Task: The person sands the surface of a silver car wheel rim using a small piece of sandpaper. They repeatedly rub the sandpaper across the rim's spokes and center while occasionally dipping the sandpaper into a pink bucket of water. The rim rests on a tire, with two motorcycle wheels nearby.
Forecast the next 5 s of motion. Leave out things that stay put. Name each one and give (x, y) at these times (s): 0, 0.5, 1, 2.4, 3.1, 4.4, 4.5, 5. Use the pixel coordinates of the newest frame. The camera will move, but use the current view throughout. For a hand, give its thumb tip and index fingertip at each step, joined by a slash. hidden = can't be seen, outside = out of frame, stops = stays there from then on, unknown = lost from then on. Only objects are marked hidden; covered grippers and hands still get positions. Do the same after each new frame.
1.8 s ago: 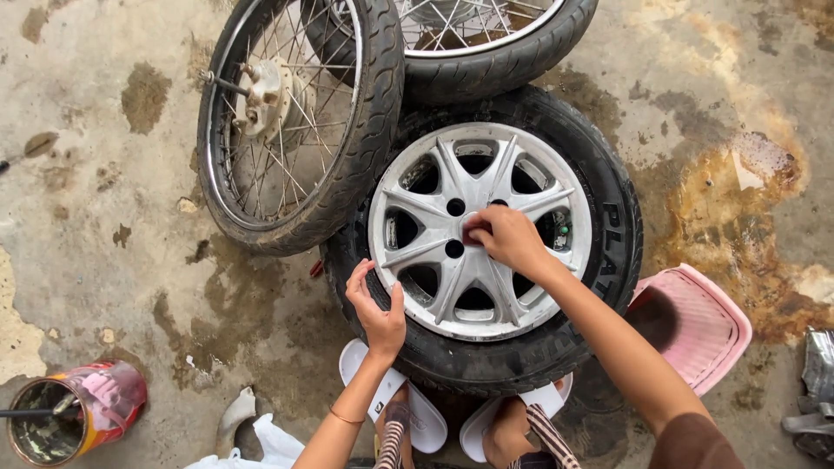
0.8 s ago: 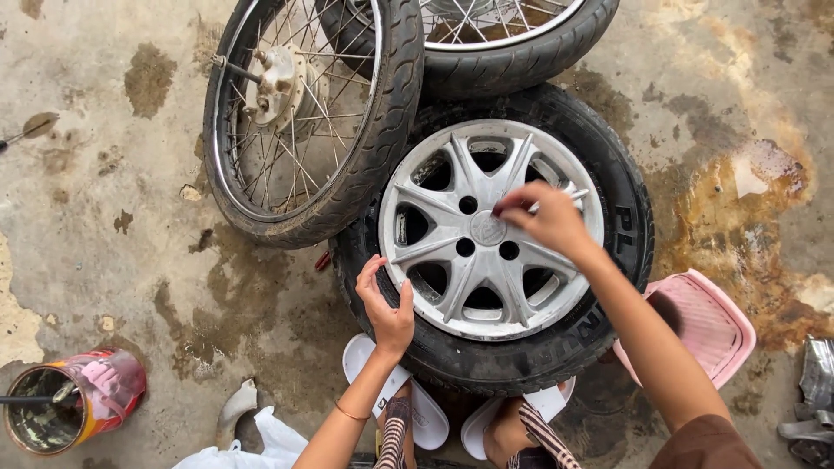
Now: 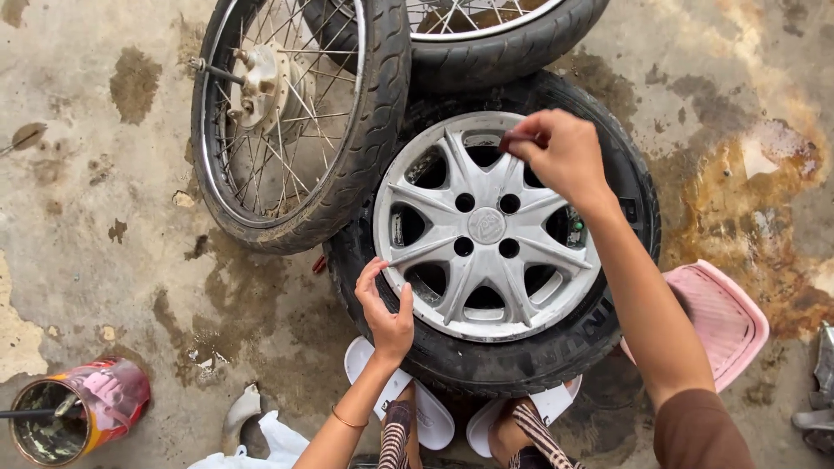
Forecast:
small dark red piece of sandpaper: (513, 141) (488, 166) (715, 169) (684, 326) (614, 270) (533, 280) (538, 278) (530, 272)
left hand: (407, 283)/(380, 271) (413, 282)/(388, 263) (463, 301)/(424, 257) (460, 292)/(420, 250) stops
right hand: (507, 151)/(513, 138) (480, 177)/(478, 173) (722, 145)/(734, 133) (676, 318)/(687, 319) (615, 278)/(623, 261) (543, 273)/(539, 277) (549, 277)/(547, 273) (542, 277)/(535, 269)

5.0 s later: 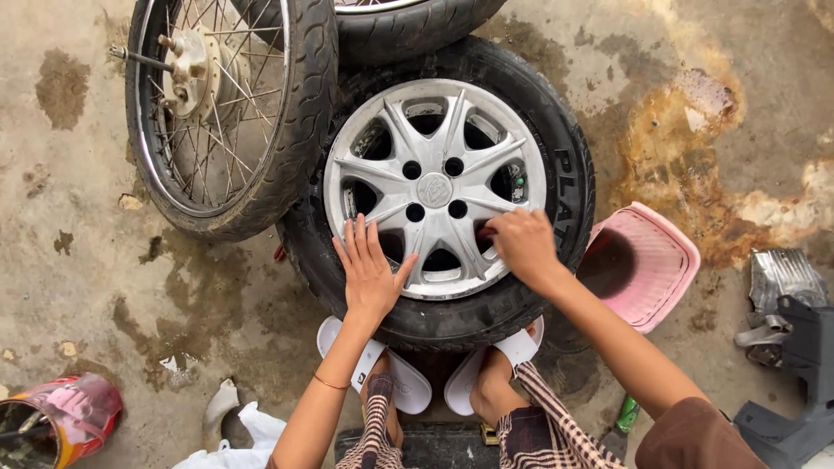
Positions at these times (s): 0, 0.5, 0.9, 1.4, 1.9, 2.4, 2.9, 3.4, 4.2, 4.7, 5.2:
small dark red piece of sandpaper: (486, 233) (551, 202) (604, 249) (598, 248) (589, 185) (437, 214) (437, 209) (447, 192) (417, 237) (433, 208) (447, 193)
left hand: (418, 256)/(374, 222) (418, 257)/(374, 223) (420, 257)/(375, 222) (419, 257)/(375, 222) (418, 256)/(372, 222) (407, 255)/(365, 228) (406, 255)/(366, 229) (401, 262)/(363, 232) (398, 272)/(367, 237) stops
right hand: (497, 236)/(490, 230) (554, 205)/(543, 203) (600, 251)/(613, 248) (593, 245)/(607, 241) (594, 186)/(599, 172) (436, 227)/(441, 218) (443, 213)/(433, 203) (428, 219)/(421, 230) (411, 274)/(408, 280) (433, 242)/(403, 253) (445, 226)/(414, 236)

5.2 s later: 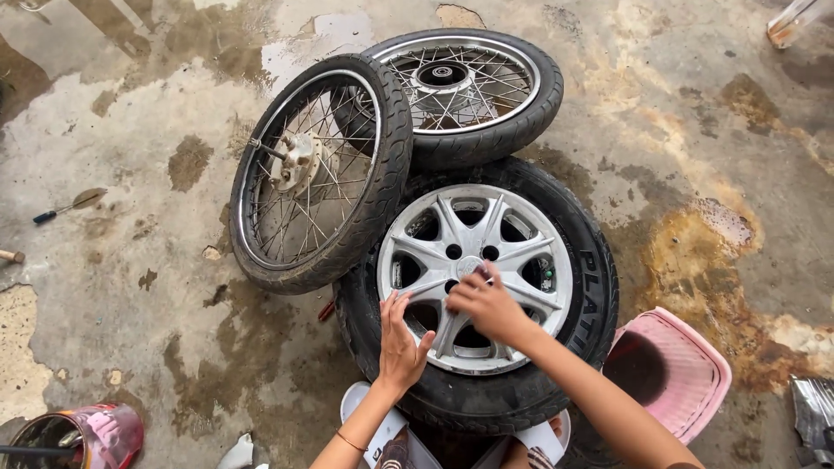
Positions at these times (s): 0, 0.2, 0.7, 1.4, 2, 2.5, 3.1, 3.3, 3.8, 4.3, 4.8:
small dark red piece of sandpaper: (481, 274) (481, 269) (467, 275) (450, 297) (450, 302) (445, 289) (438, 274) (392, 294) (407, 278) (457, 266) (514, 249)
left hand: (433, 334)/(409, 299) (433, 334)/(409, 299) (434, 334)/(410, 299) (431, 350)/(411, 302) (415, 332)/(396, 301) (414, 332)/(394, 301) (408, 331)/(390, 301) (408, 331)/(389, 301) (410, 329)/(391, 301) stops
right hand: (476, 302)/(448, 308) (475, 302)/(453, 301) (464, 310)/(443, 313) (434, 336)/(435, 336) (431, 343)/(430, 343) (419, 296)/(412, 298) (444, 270)/(437, 270) (393, 291)/(387, 290) (414, 278)/(406, 280) (464, 271)/(458, 268) (512, 241)/(517, 232)

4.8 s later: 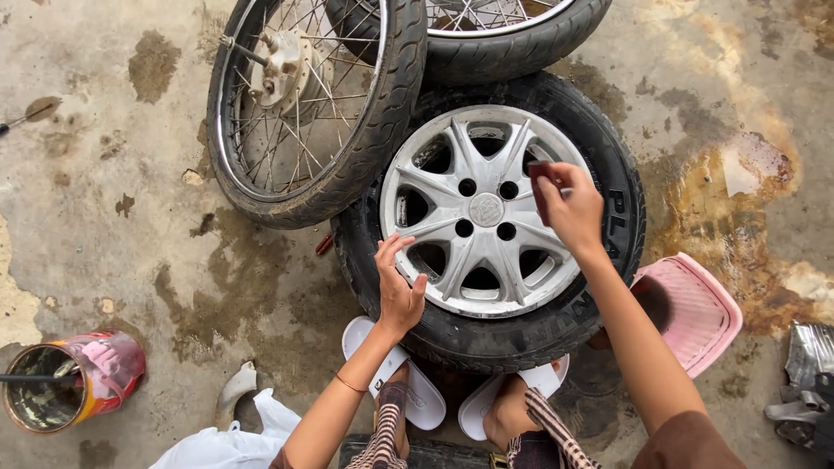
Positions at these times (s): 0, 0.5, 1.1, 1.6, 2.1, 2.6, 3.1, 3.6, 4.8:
small dark red piece of sandpaper: (541, 189) (657, 286) (628, 292) (700, 268) (532, 205) (497, 221) (478, 253) (481, 248) (479, 246)
left hand: (426, 274)/(404, 243) (428, 274)/(404, 239) (435, 270)/(414, 243) (436, 274)/(418, 244) (435, 274)/(416, 244) (491, 272)/(474, 233) (466, 252)/(466, 232) stops
right hand: (539, 179)/(547, 169) (666, 271)/(678, 274) (621, 287)/(637, 289) (711, 268)/(725, 277) (546, 213)/(537, 194) (496, 235)/(500, 213) (492, 248)/(482, 231) (496, 244)/(502, 247) (481, 245)/(492, 238)

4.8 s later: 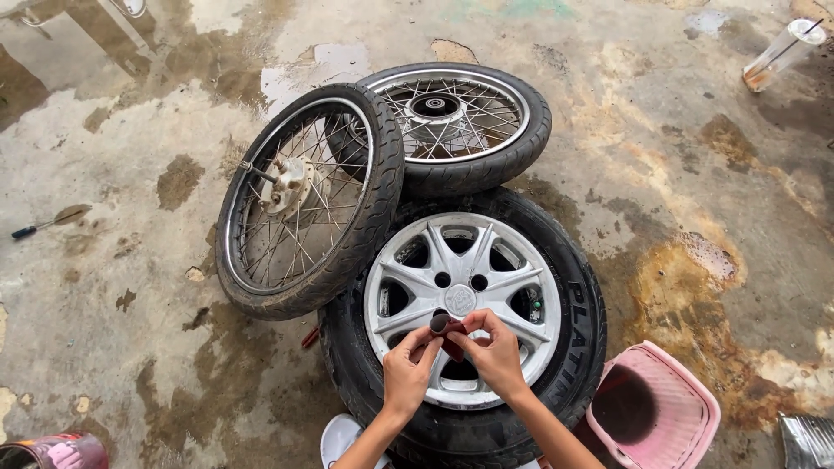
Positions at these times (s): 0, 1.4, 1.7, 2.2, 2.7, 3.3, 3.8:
small dark red piece of sandpaper: (448, 334) (439, 344) (438, 341) (440, 328) (442, 324) (439, 328) (433, 325)
left hand: (440, 340)/(438, 326) (426, 336)/(435, 346) (427, 333)/(434, 321) (444, 344)/(436, 314) (448, 340)/(433, 302) stops
right hand: (451, 333)/(460, 326) (448, 333)/(462, 324) (442, 345)/(454, 330) (449, 338)/(468, 325) (455, 338)/(457, 325) (473, 338)/(457, 325) (461, 338)/(453, 334)

